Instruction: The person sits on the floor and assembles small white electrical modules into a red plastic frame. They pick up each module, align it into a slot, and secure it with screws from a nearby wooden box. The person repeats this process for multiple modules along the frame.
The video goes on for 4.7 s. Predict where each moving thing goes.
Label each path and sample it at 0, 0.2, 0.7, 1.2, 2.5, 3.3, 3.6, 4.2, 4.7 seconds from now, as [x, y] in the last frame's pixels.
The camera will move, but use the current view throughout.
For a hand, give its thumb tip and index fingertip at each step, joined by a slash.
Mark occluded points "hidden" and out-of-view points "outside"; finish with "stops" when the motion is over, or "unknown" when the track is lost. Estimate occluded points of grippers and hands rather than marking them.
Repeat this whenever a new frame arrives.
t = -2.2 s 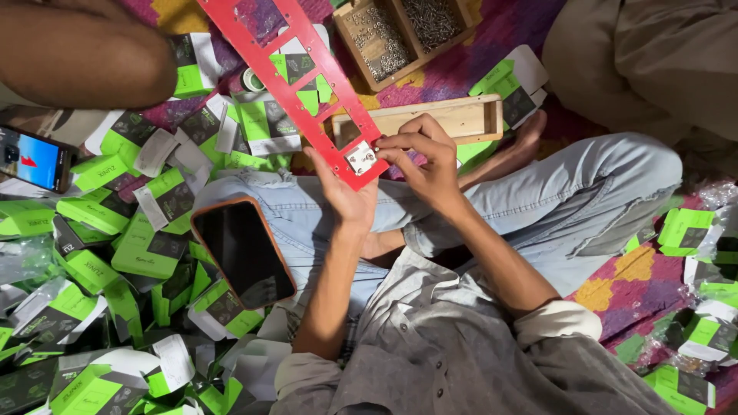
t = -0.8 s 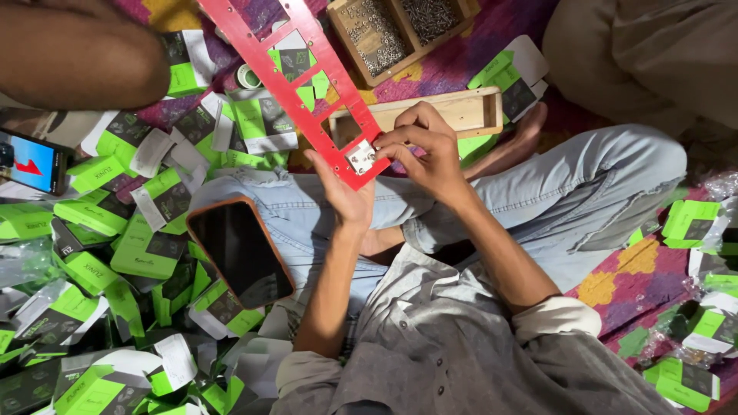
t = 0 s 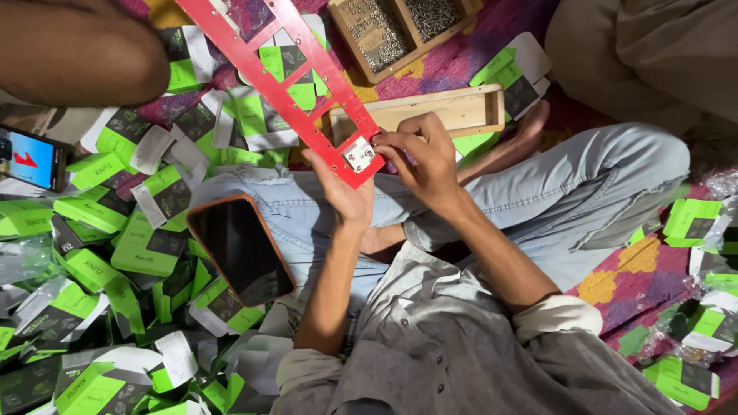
red plastic frame: [283, 63] [281, 63] [281, 64] [283, 64] [278, 62] [277, 61] [278, 62] [380, 39] [340, 40]
white square socket module: [359, 154] [358, 156] [359, 156] [360, 157] [354, 155] [354, 154] [354, 154] [371, 142] [378, 156]
left hand: [303, 157]/[321, 118] [303, 159]/[321, 120] [303, 159]/[324, 118] [305, 159]/[324, 119] [296, 156]/[316, 114] [292, 152]/[322, 111] [291, 153]/[321, 111] [380, 156]/[351, 137] [385, 144]/[362, 123]
right hand: [377, 150]/[382, 135] [378, 150]/[378, 136] [379, 151]/[381, 137] [379, 153]/[383, 138] [381, 165]/[381, 143] [382, 166]/[378, 141] [381, 166]/[378, 144] [390, 152]/[372, 114] [402, 102]/[399, 80]

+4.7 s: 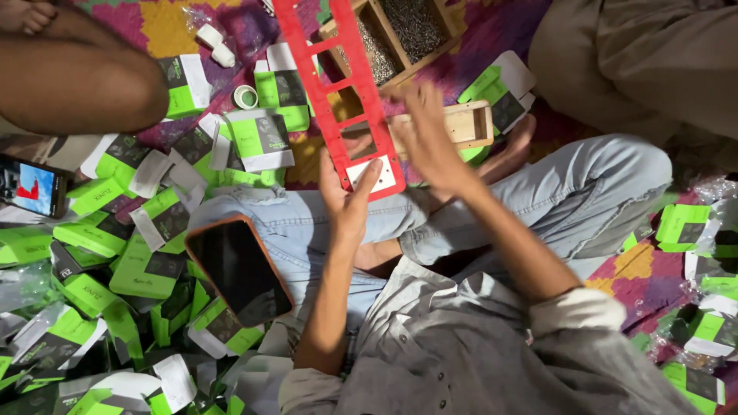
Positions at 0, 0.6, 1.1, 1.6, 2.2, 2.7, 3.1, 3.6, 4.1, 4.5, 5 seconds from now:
red plastic frame: [332, 67] [308, 70] [303, 67] [298, 70] [314, 73] [328, 73] [325, 71] [336, 71] [353, 67] [348, 51] [331, 60]
white square socket module: [371, 175] [362, 168] [360, 169] [358, 166] [366, 169] [367, 170] [367, 171] [368, 170] [371, 168] [364, 160] [361, 161]
left hand: [377, 164]/[355, 144] [369, 155]/[344, 145] [366, 154]/[342, 145] [364, 153]/[340, 145] [373, 154]/[348, 149] [380, 158]/[355, 152] [379, 158]/[355, 154] [381, 157]/[357, 155] [391, 155]/[365, 152] [377, 148]/[355, 144] [376, 150]/[352, 141]
right hand: [393, 123]/[390, 102] [414, 36]/[414, 32] [412, 19]/[419, 27] [412, 128]/[411, 126] [391, 164]/[389, 156] [393, 167]/[390, 162] [393, 168]/[391, 162] [391, 167]/[390, 161] [398, 158]/[398, 153] [387, 154]/[385, 145] [396, 151]/[393, 147]

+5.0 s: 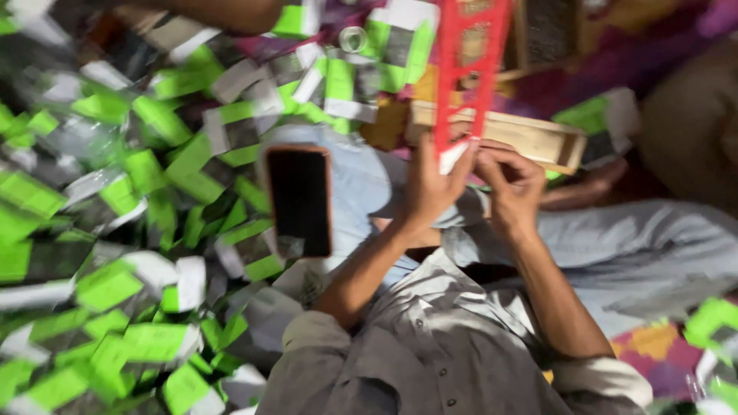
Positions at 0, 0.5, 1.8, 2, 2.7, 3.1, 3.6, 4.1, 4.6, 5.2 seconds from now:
red plastic frame: [472, 48] [444, 56] [554, 220] [615, 206] [429, 198] [429, 197] [437, 201] [440, 206] stops
white square socket module: [454, 154] [450, 161] [643, 250] [585, 215] [431, 120] [436, 122] [444, 125] [449, 131] stops
left hand: [474, 149]/[455, 132] [465, 151]/[443, 138] [598, 276]/[653, 219] [596, 258]/[594, 184] [401, 131]/[449, 124] [404, 129]/[451, 121] [414, 131]/[459, 127] [420, 137]/[462, 139] stops
right hand: [482, 157]/[480, 153] [474, 163]/[473, 158] [687, 201]/[670, 191] [679, 124]/[640, 131] [468, 59]/[457, 53] [467, 67]/[469, 49] [518, 104]/[519, 99] [489, 142]/[484, 133] [477, 143]/[478, 131] [475, 142]/[475, 133]

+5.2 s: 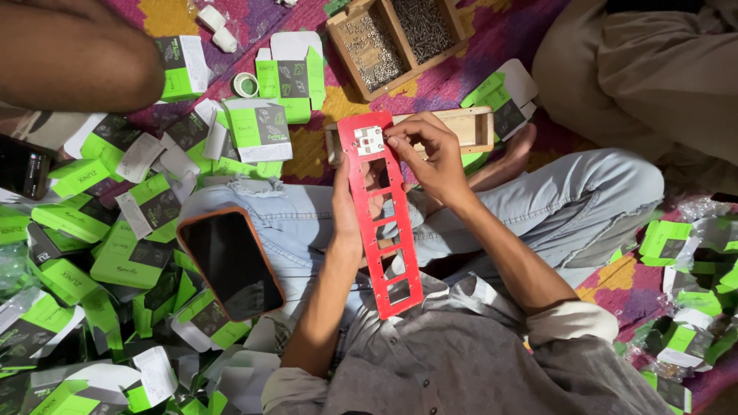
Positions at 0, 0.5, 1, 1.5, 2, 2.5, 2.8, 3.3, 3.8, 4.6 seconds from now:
left hand: [340, 156]/[381, 142] [339, 155]/[384, 145] [336, 156]/[384, 144] [340, 159]/[385, 143] [339, 159]/[383, 144] [339, 158]/[383, 142] [340, 158]/[383, 143] [339, 158]/[384, 142] [322, 158]/[368, 139] [323, 157]/[373, 140]
right hand: [392, 142]/[389, 133] [392, 144]/[390, 133] [390, 145]/[389, 134] [390, 146]/[391, 134] [392, 146]/[393, 135] [393, 143]/[393, 132] [394, 144]/[394, 132] [392, 145]/[397, 133] [385, 162]/[385, 148] [382, 167]/[390, 142]

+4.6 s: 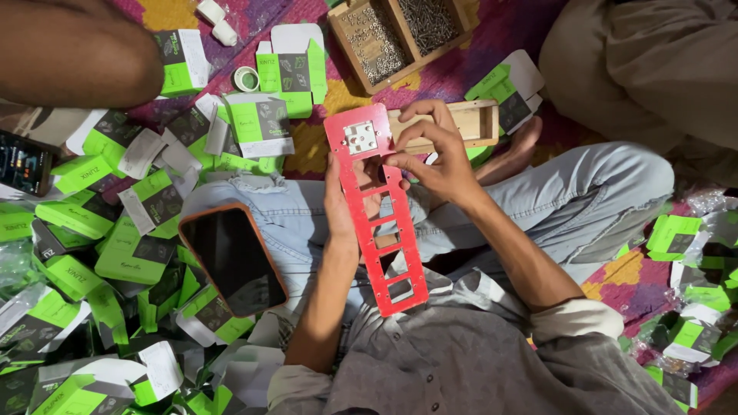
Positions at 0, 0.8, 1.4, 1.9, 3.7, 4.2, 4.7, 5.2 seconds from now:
red plastic frame: [377, 209] [378, 210] [378, 210] [388, 192] [426, 121] [413, 125] [425, 101] [426, 117]
white square socket module: [360, 137] [363, 138] [362, 137] [344, 133] [362, 171] stops
white rectangular switch module: hidden hidden hidden hidden hidden [444, 57] [391, 146] [374, 152]
left hand: [326, 154]/[377, 136] [329, 154]/[381, 137] [330, 154]/[378, 136] [325, 159]/[346, 129] [367, 154]/[371, 146] [361, 153]/[362, 142] [357, 153]/[359, 144] [371, 161]/[365, 149]
right hand: [386, 164]/[394, 139] [388, 162]/[391, 132] [388, 160]/[386, 129] [387, 217]/[383, 149] unknown

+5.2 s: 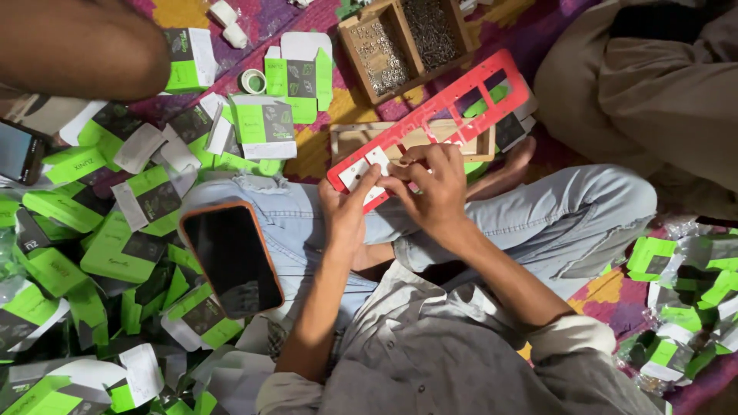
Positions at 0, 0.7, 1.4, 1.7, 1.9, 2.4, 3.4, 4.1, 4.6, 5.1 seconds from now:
red plastic frame: [430, 130] [462, 173] [446, 169] [443, 168] [441, 166] [436, 166] [478, 168] [275, 67] [301, 84] [312, 81]
white square socket module: [361, 181] [388, 191] [381, 191] [382, 189] [381, 189] [381, 190] hidden [340, 178] [352, 180] [357, 181]
white rectangular switch module: [378, 161] [411, 187] [404, 185] [404, 185] [404, 185] [402, 185] [412, 174] [328, 156] [339, 157] [348, 157]
left hand: [375, 169]/[369, 158] [410, 189]/[394, 160] [404, 188]/[389, 157] [404, 186]/[386, 157] [403, 185]/[384, 158] [398, 188]/[387, 170] [433, 205]/[411, 153] [298, 167]/[329, 135] [299, 163]/[340, 133] [307, 162]/[355, 141]
right hand: [385, 176]/[399, 167] [432, 50]/[427, 49] [435, 135]/[428, 131] [422, 170]/[416, 167] [424, 176]/[414, 167] [418, 190]/[412, 168] [436, 138]/[453, 143] [431, 74]/[430, 68] [408, 67]/[407, 67] [406, 64]/[407, 64]

